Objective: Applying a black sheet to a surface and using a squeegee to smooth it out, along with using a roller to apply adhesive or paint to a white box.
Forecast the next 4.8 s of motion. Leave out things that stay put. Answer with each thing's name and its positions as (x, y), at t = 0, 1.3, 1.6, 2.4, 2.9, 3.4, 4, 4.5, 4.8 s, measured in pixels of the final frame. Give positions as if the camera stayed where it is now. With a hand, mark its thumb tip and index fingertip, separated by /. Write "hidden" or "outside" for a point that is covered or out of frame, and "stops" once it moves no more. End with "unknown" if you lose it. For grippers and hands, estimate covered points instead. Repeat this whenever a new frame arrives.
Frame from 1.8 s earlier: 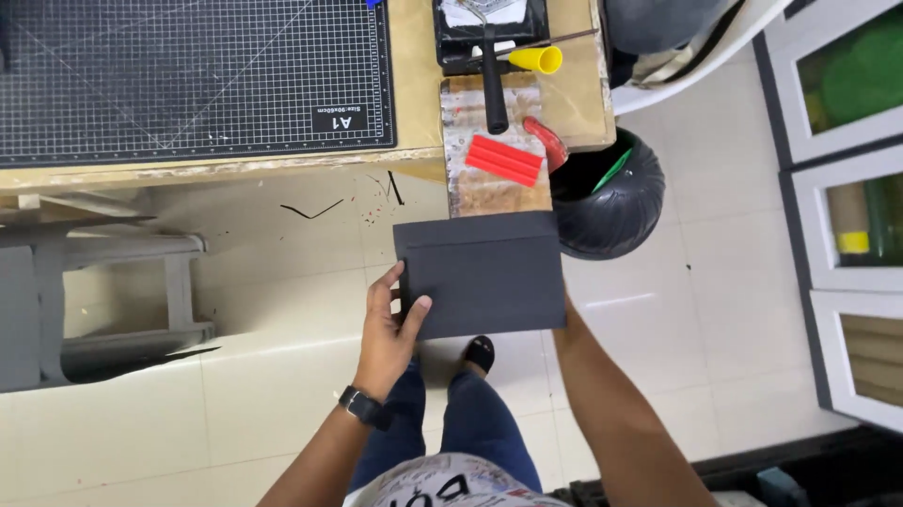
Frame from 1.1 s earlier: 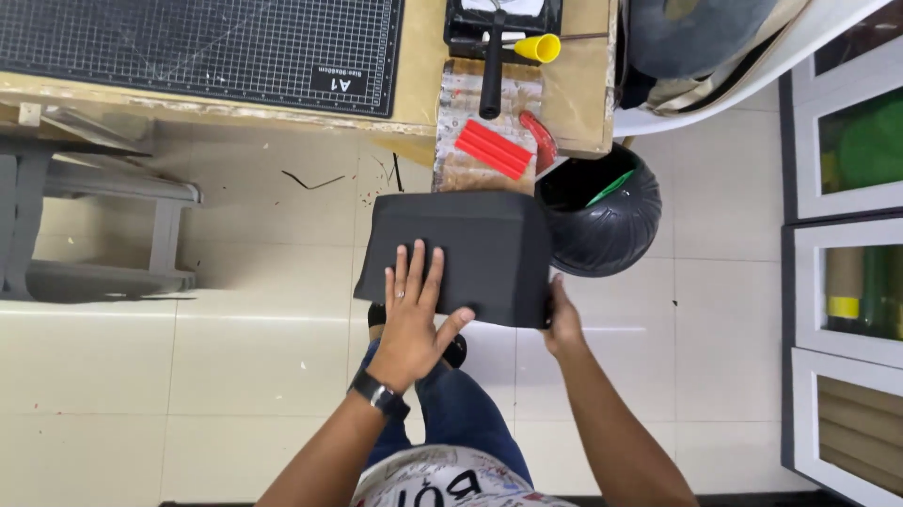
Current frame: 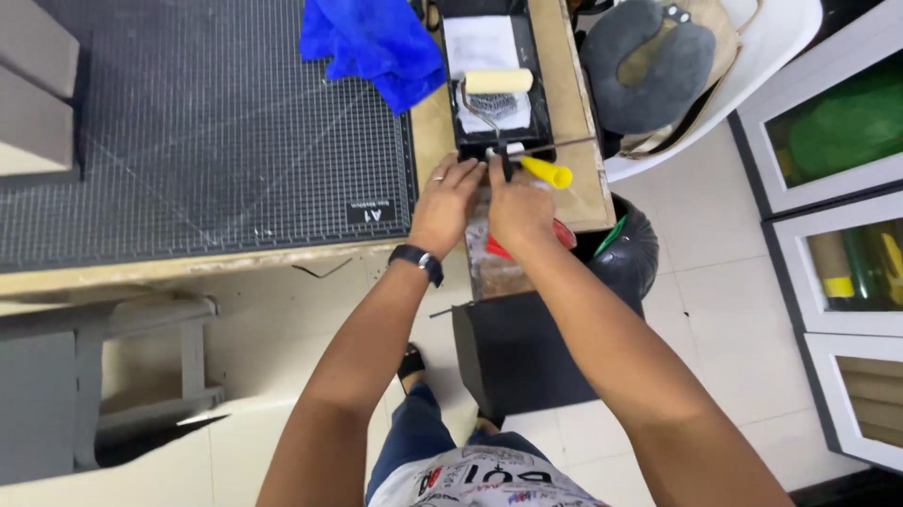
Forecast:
black sheet: (525, 352) (525, 352) (525, 352) (525, 352) (525, 352) (548, 338) (392, 356) (426, 326) (444, 332)
paint roller with black handle: (498, 130) (499, 89) (493, 71) (497, 91) (513, 85) (834, 310) (668, 411) (641, 412) (622, 370)
left hand: (476, 190)/(484, 167) (476, 171)/(485, 160) (474, 170)/(486, 161) (479, 169)/(483, 157) (480, 167)/(491, 149) (600, 366)/(619, 332) (498, 420)/(461, 370) (508, 380)/(482, 371) (512, 388)/(487, 380)
right hand: (502, 198)/(494, 157) (519, 90)/(520, 82) (519, 82)/(514, 76) (527, 93)/(528, 98) (536, 121)/(538, 104) (840, 405)/(849, 372) outside/(729, 486) (680, 505)/(676, 468) (641, 462)/(643, 425)

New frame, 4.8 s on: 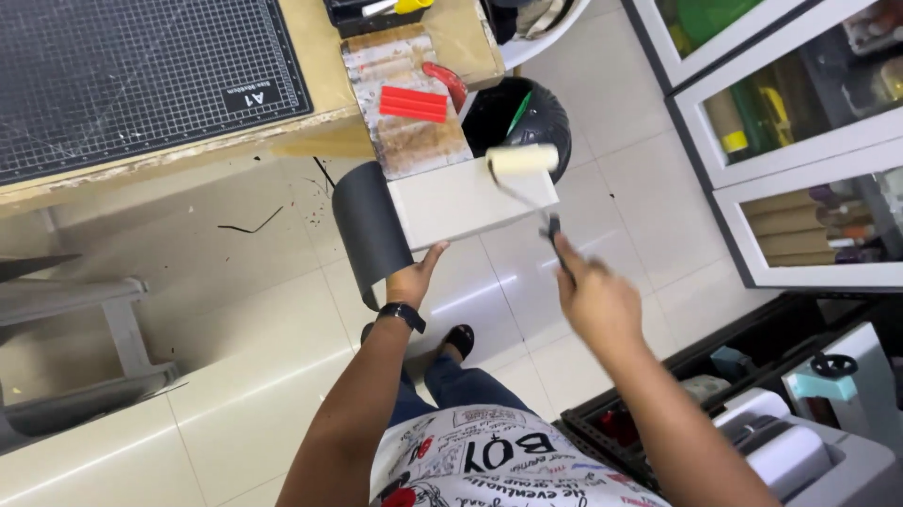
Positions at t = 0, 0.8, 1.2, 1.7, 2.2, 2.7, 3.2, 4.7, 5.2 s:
paint roller with black handle: (536, 206) (461, 261) (446, 262) (439, 275) (415, 232) (431, 270) (428, 255) (574, 198) (578, 193)
left hand: (445, 264)/(424, 267) (434, 246)/(411, 247) (431, 247)/(407, 241) (435, 247)/(410, 231) (436, 248)/(407, 230) (439, 253)/(412, 230) (437, 246)/(407, 221) (444, 238)/(397, 220) (450, 236)/(406, 215)
right hand: (560, 273)/(557, 242) (497, 337)/(491, 301) (480, 340)/(474, 304) (475, 341)/(468, 305) (457, 305)/(454, 274) (467, 332)/(463, 300) (490, 345)/(467, 294) (659, 175)/(629, 169) (660, 171)/(634, 165)

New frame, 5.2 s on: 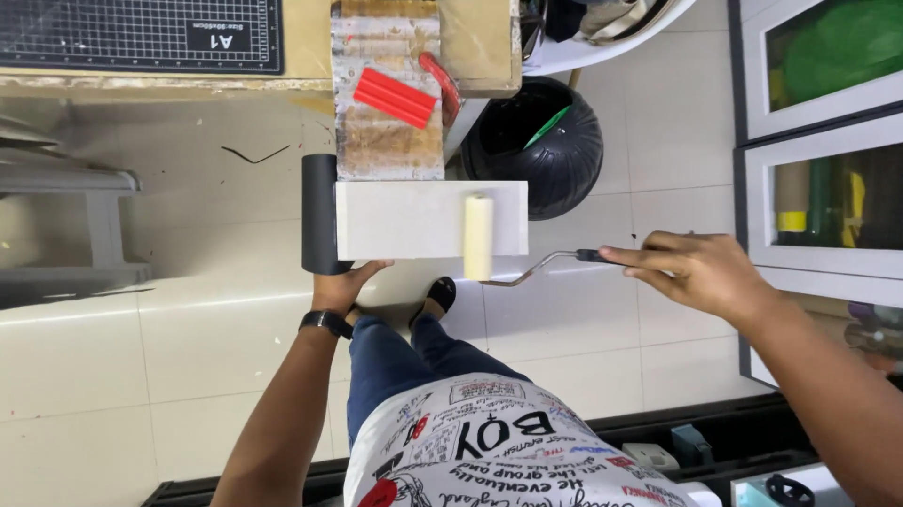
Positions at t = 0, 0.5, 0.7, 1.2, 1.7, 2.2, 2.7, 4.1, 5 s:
black sheet: (320, 214) (317, 214) (317, 214) (316, 217) (319, 214) (318, 218) (321, 217) (308, 227) (304, 225)
paint roller with black handle: (543, 262) (534, 234) (464, 234) (438, 240) (456, 232) (546, 232) (610, 248) outside outside
left hand: (391, 260)/(354, 221) (389, 248)/(354, 217) (385, 247)/(349, 217) (379, 243)/(342, 216) (375, 243)/(339, 215) (377, 242)/(344, 211) (382, 249)/(352, 216) (373, 298)/(339, 255) (358, 303)/(344, 294)
right hand: (641, 270)/(613, 254) (638, 237)/(601, 217) (570, 226)/(538, 213) (533, 229)/(495, 215) (542, 230)/(505, 215) (648, 232)/(612, 210) (722, 255)/(687, 229) outside outside

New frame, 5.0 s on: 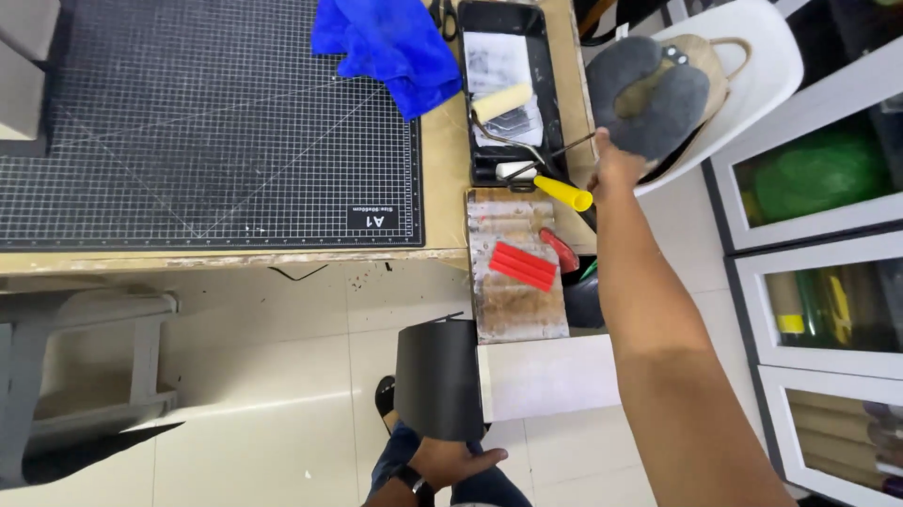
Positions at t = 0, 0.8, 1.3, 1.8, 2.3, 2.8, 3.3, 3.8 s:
black sheet: (439, 377) (435, 384) (435, 384) (432, 382) (429, 380) (430, 380) (416, 382) (414, 379)
thin dark brush: (562, 151) (580, 149) (609, 123) (523, 40) (540, 39) (621, 131) (465, 415) (409, 411)
left hand: (506, 458)/(481, 446) (504, 458)/(476, 436) (505, 459)/(473, 423) unknown
right hand: (604, 125)/(608, 154) (627, 117)/(605, 136) (628, 99)/(621, 121) (509, 26)/(519, 57) (539, 17)/(535, 47) (616, 118)/(620, 135) (444, 416)/(468, 405) (422, 429)/(425, 400)

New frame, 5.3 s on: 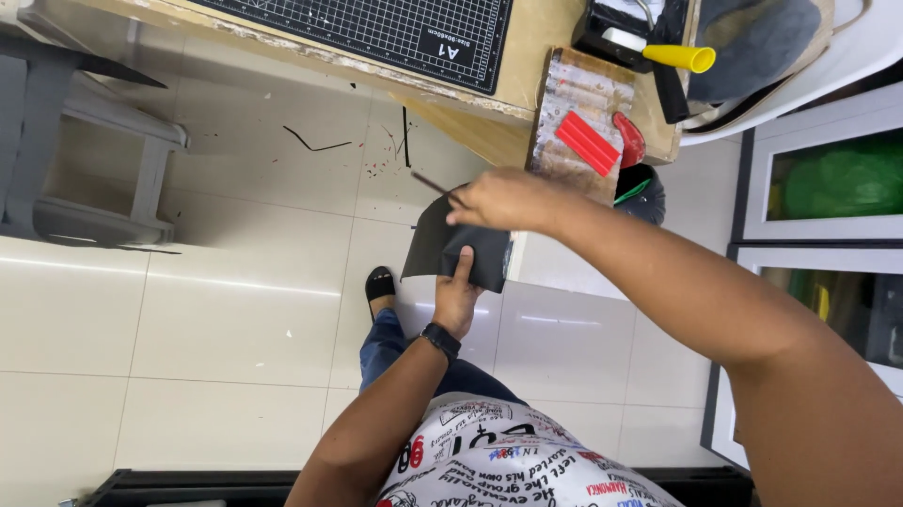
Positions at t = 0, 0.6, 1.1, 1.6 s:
black sheet: (451, 245) (446, 242) (457, 238) (466, 225)
thin dark brush: (446, 193) (445, 182) (455, 183) (879, 0)
left hand: (469, 247)/(473, 246) (468, 248)/(468, 245) (467, 246)/(467, 245) (481, 261)/(482, 281)
right hand: (452, 222)/(470, 215) (454, 206)/(467, 200) (463, 203)/(468, 194) outside

